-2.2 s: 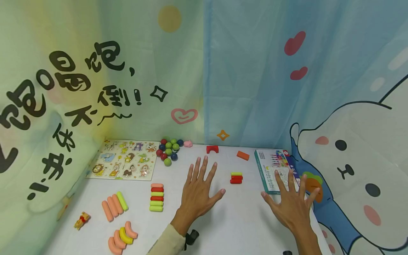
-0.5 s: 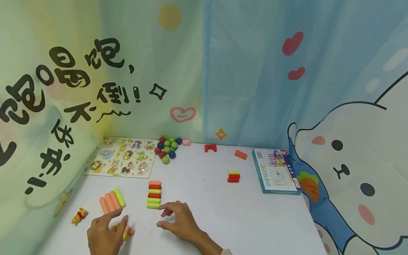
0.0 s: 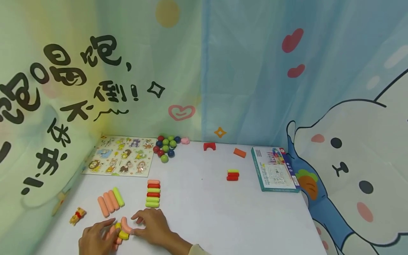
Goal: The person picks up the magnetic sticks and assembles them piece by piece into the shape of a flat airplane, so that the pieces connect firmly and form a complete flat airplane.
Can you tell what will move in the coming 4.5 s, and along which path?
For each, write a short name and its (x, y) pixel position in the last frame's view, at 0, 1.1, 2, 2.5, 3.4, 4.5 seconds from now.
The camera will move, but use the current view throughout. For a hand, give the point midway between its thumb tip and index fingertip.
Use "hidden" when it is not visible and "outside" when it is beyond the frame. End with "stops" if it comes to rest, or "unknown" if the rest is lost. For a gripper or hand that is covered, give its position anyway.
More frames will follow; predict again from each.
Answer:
pink curved magnetic stick: (126, 227) (148, 222) (167, 211) (175, 202) (173, 200) (170, 204)
yellow curved magnetic stick: (123, 234) (132, 229) (153, 226) (168, 220) (175, 216) (176, 216)
left hand: (124, 220) (138, 219) (160, 219) (174, 213) (177, 206) (176, 204)
right hand: (139, 222) (158, 223) (171, 210) (180, 194) (179, 195) (163, 180)

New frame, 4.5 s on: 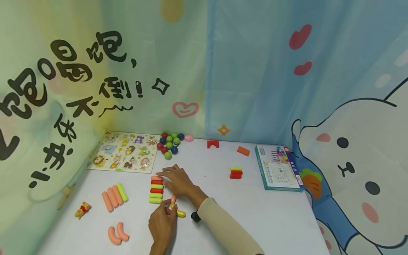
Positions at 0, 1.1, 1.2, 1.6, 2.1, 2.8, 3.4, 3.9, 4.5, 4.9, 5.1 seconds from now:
pink curved magnetic stick: (173, 200) (177, 194) (178, 192) (179, 189) (180, 188) (181, 188) (179, 187) (177, 189) stops
short pink magnetic stick: (157, 178) (182, 179) (185, 180) (188, 186) stops
short red magnetic stick: (157, 182) (157, 182) (157, 182) (157, 182) (157, 182) (157, 182) (157, 182) (157, 182) (157, 182) (160, 182) (171, 191)
left hand: (179, 201) (184, 189) (185, 189) (186, 187) (187, 185) (187, 184) (186, 184) (173, 182) (164, 180) (168, 181) (177, 189)
right hand: (166, 177) (187, 176) (190, 178) (192, 184) stops

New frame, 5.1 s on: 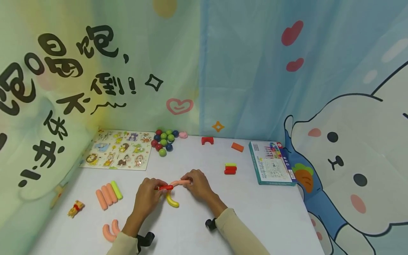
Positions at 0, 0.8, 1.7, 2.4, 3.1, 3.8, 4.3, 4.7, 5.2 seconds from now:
short red magnetic stick: (166, 188) (178, 197) (185, 198) (183, 207) (189, 203) (182, 207) stops
left hand: (172, 186) (184, 193) (178, 201) (182, 204) stops
right hand: (188, 180) (189, 180) (189, 197) (186, 206) (193, 201) (184, 205) (186, 204) (185, 194) (176, 163)

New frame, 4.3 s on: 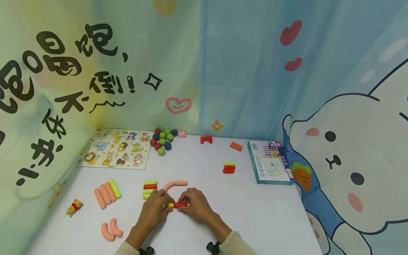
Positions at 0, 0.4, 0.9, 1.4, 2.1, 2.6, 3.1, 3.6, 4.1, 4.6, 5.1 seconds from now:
green magnetic ball: (161, 151) (161, 151) (161, 151) (163, 153) (185, 169) (193, 180) (190, 183) (189, 186) stops
dark blue magnetic ball: (168, 146) (168, 146) (168, 146) (168, 146) (168, 146) (168, 146) (168, 146) (168, 146) (168, 146) (183, 161) (197, 171)
left hand: (179, 203) (180, 204) (179, 205) (179, 205) (182, 192) (186, 184) (185, 183) (184, 184) (184, 184) (184, 184) (186, 191)
right hand: (184, 203) (183, 193) (175, 162) (170, 156) (187, 168) (196, 178) (192, 179) (178, 159) (176, 151) (186, 161) (198, 170)

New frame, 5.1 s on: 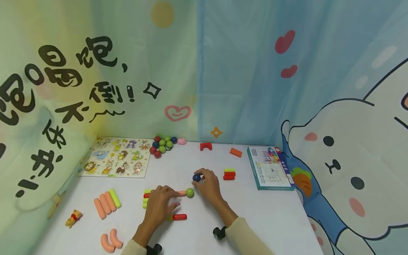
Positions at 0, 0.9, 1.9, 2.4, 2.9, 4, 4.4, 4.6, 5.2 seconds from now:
dark blue magnetic ball: (197, 178) (189, 218) stops
short lime green magnetic stick: (147, 191) (147, 191) (147, 191) (156, 187) (167, 185) (190, 185) stops
left hand: (186, 198) (188, 217) (179, 217) (179, 218) (179, 217) (191, 194) (191, 193) (191, 193) (170, 191)
right hand: (198, 176) (192, 217) (161, 185) (166, 185) (173, 184) (195, 180) (194, 182) (193, 181) (194, 193)

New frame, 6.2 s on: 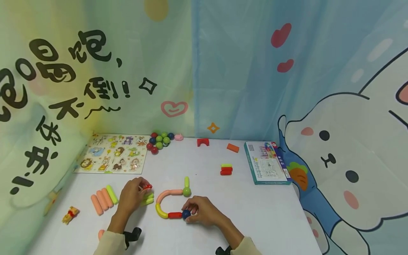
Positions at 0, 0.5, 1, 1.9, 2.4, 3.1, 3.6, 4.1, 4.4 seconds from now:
pink curved magnetic stick: (163, 195) (163, 189) (162, 185) stops
yellow curved magnetic stick: (160, 212) (161, 206) (159, 201) stops
short pink magnetic stick: (177, 192) (177, 188) (175, 183) stops
short red magnetic stick: (175, 215) (174, 208) stops
green magnetic ball: (187, 192) (186, 189) (185, 184) stops
dark blue magnetic ball: (186, 214) (184, 207) (183, 208) stops
short red magnetic stick: (147, 187) (153, 200) (175, 214) (182, 215) (183, 214) (183, 219) (182, 217) (175, 217) (179, 216)
left hand: (156, 186) (163, 197) (182, 211) (188, 213) (189, 213) (182, 212) (188, 214) (182, 216) (185, 216)
right hand: (190, 212) (189, 205) (188, 196) (188, 202) stops

